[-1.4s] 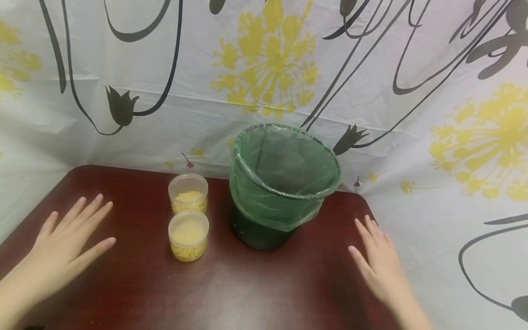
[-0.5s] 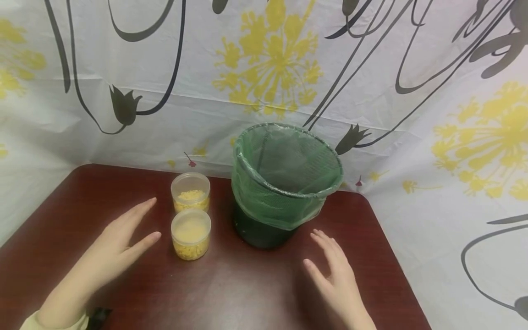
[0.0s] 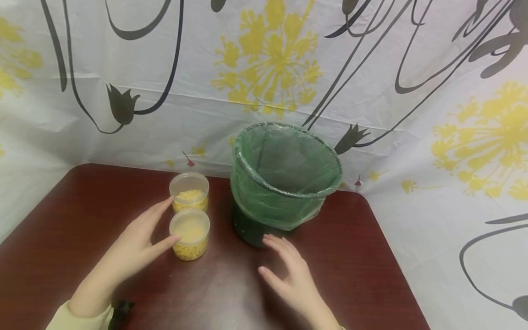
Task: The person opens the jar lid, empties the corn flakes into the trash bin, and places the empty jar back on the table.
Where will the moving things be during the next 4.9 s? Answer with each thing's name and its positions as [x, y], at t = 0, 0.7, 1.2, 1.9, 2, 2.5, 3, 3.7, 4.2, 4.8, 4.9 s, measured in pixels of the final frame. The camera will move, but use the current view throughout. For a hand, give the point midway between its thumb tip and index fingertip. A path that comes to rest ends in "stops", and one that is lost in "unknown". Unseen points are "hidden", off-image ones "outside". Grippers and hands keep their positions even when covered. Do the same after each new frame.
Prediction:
clear plastic corn flakes jar: [190, 238] [190, 238] [190, 238] [190, 238] [190, 238] [190, 238] [195, 245] [202, 253] [211, 260] [226, 274] [228, 276]
round translucent jar lid: [190, 225] [190, 225] [190, 225] [190, 225] [190, 225] [190, 227] [195, 234] [203, 243] [212, 250] [227, 268] [229, 270]
left hand: [182, 217] [191, 216] [196, 218] [198, 220] [198, 222] [199, 223] [204, 228] [214, 239] [223, 247] [237, 265] [239, 267]
right hand: [266, 253] [231, 243] [220, 238] [218, 238] [217, 238] [213, 241] [211, 243] [215, 248] [222, 256] [236, 273] [237, 276]

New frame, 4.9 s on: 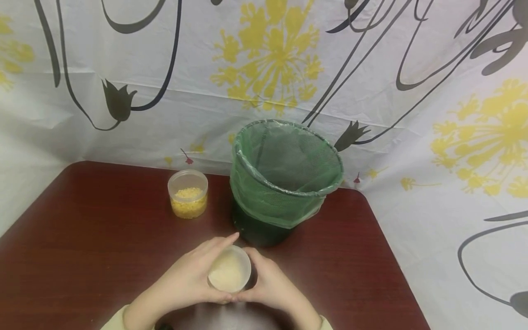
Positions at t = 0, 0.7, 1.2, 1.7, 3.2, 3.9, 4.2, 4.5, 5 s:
clear plastic corn flakes jar: [229, 275] [236, 288] [235, 288] [236, 288] [238, 290] stops
round translucent jar lid: [229, 269] [238, 283] [236, 284] [237, 284] [239, 284] [242, 287] stops
left hand: [240, 266] [247, 281] [243, 282] [249, 293] [253, 292] [258, 289] [256, 290] [249, 300] [245, 303]
right hand: [238, 275] [245, 290] [246, 290] [243, 288] [245, 289] [246, 292] [244, 292] stops

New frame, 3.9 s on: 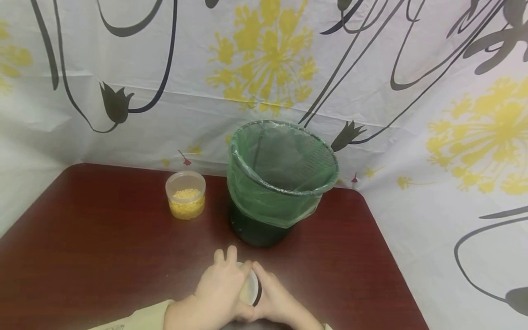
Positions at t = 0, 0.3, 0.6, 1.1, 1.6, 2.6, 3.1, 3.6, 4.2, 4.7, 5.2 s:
left hand: [255, 288] [253, 290] [246, 299] [241, 302] [245, 301] [252, 282] [248, 281] [248, 299] [244, 298] [246, 296] [251, 289]

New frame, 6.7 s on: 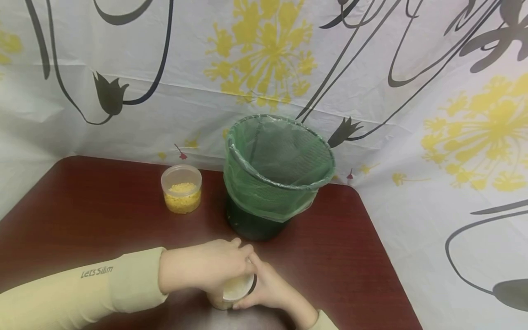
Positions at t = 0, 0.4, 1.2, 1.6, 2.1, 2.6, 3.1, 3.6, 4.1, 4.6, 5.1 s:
round translucent jar lid: [232, 276] [232, 275] [235, 267] [232, 251] [226, 247] [212, 243] [197, 237] [184, 245] [178, 256] stops
left hand: [242, 292] [240, 287] [246, 269] [245, 254] [240, 250] [227, 244] [211, 238] [197, 246] [191, 256] [188, 260] [188, 261]

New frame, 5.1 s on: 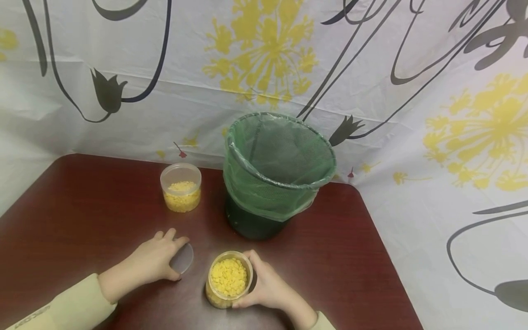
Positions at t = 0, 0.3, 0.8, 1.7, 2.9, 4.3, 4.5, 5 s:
clear plastic corn flakes jar: [229, 280] [228, 280] [230, 282] [244, 283] [302, 228] [352, 133] [352, 127] [347, 121]
left hand: [188, 260] [189, 261] [189, 261] [211, 208] [236, 134] stops
right hand: [240, 284] [239, 284] [239, 286] [254, 283] [313, 230] [362, 136] [361, 130] [355, 126]

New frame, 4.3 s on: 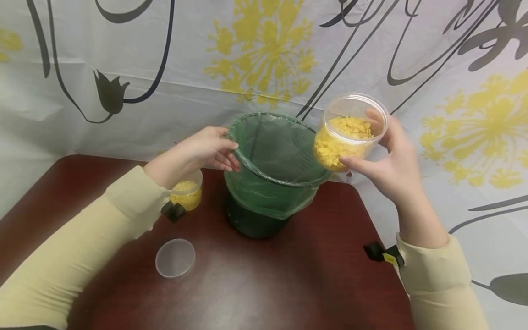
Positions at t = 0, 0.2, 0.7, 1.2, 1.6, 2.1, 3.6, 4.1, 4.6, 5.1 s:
clear plastic corn flakes jar: [350, 133] [350, 127] [345, 121] [339, 121] [335, 117] [334, 115] [336, 112] stops
right hand: [360, 136] [358, 129] [353, 126] [348, 123] [345, 119] [344, 117] [346, 111] stops

